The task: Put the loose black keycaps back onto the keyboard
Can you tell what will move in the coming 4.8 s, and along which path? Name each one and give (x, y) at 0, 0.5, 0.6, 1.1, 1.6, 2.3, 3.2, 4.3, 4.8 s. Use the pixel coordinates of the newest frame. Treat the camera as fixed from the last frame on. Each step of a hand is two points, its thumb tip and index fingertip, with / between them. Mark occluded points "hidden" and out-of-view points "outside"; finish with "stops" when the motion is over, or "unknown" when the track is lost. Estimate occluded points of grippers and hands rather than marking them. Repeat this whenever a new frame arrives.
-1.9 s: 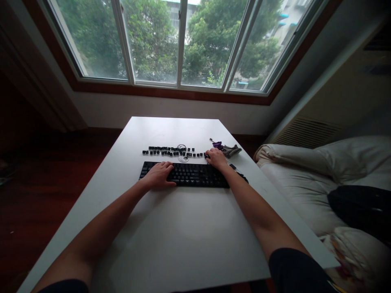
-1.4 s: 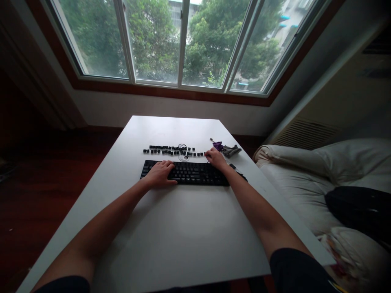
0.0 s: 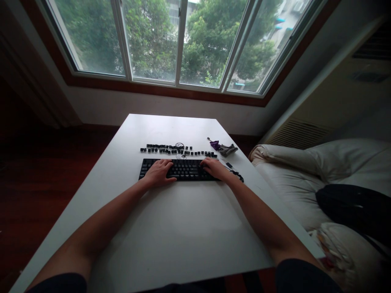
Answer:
right hand: (204, 168)/(201, 165) (205, 153)/(209, 160) (200, 157)/(206, 163) (199, 158)/(205, 162) (211, 155)/(211, 154) (208, 155)/(208, 153) (209, 168)/(207, 166) (202, 155)/(207, 161) (212, 155)/(213, 154)

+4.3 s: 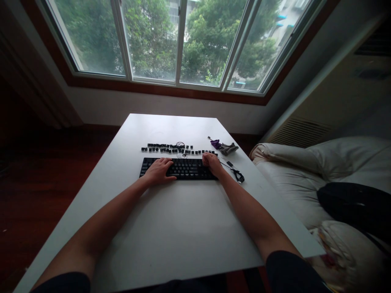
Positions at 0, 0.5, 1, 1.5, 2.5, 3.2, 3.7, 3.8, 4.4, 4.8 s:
black keycap: (216, 155) (213, 154) (211, 153) (210, 155) (209, 161) (211, 161) (211, 160) (211, 158) hidden hidden
right hand: (202, 154)/(208, 159) (213, 154)/(214, 153) (211, 156)/(212, 154) (212, 156)/(212, 155) (214, 167)/(213, 166) (214, 166)/(213, 165) (212, 163)/(213, 162) (211, 158)/(215, 160) (206, 160)/(212, 163) (215, 152)/(216, 158)

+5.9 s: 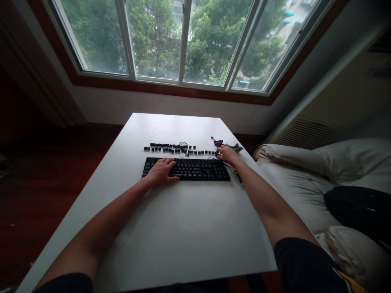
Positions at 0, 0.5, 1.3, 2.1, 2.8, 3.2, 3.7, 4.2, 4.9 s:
right hand: (218, 156)/(217, 154) (217, 159)/(216, 158) (220, 167)/(218, 165) (218, 156)/(218, 159) (212, 156)/(214, 160) (219, 152)/(218, 154) (220, 155)/(220, 154) (222, 156)/(221, 156) (222, 161)/(221, 161)

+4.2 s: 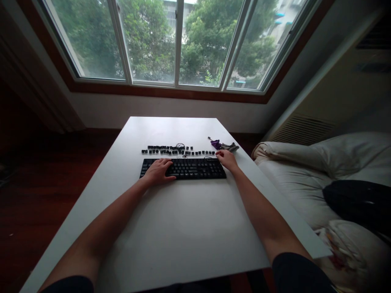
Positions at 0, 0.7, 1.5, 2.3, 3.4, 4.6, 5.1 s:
right hand: (218, 156)/(216, 155) (217, 160)/(217, 160) (219, 164)/(215, 161) (220, 165)/(218, 164) (220, 165)/(218, 163) (221, 166)/(218, 165) (220, 156)/(222, 160)

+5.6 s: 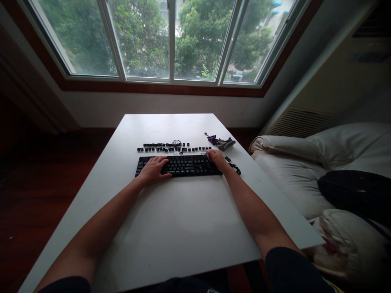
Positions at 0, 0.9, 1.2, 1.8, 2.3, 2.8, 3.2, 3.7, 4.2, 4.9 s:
black keycap: (210, 148) (209, 148) (209, 147) (212, 154) (216, 157) stops

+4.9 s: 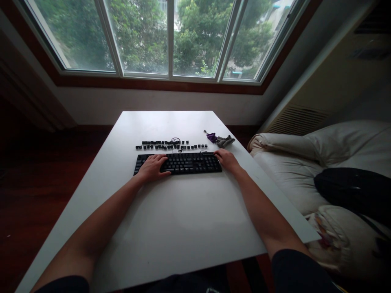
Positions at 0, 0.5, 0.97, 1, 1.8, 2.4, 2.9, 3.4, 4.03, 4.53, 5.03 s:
black keycap: (215, 155) (216, 155) (221, 149) (222, 150) (219, 149) (215, 156) (215, 155) hidden hidden hidden hidden
black keycap: (206, 146) (206, 146) (206, 146) (206, 146) (206, 146) (206, 146) (206, 146) (207, 145) (207, 145) (211, 153) (211, 153)
right hand: (216, 155)/(214, 155) (217, 156)/(215, 155) (222, 147)/(220, 150) (223, 146)/(221, 150) (221, 147)/(218, 151) (217, 154)/(215, 157) (216, 156)/(214, 154) (208, 147)/(207, 143) (209, 148)/(208, 146) (213, 156)/(211, 155) (213, 157)/(210, 155)

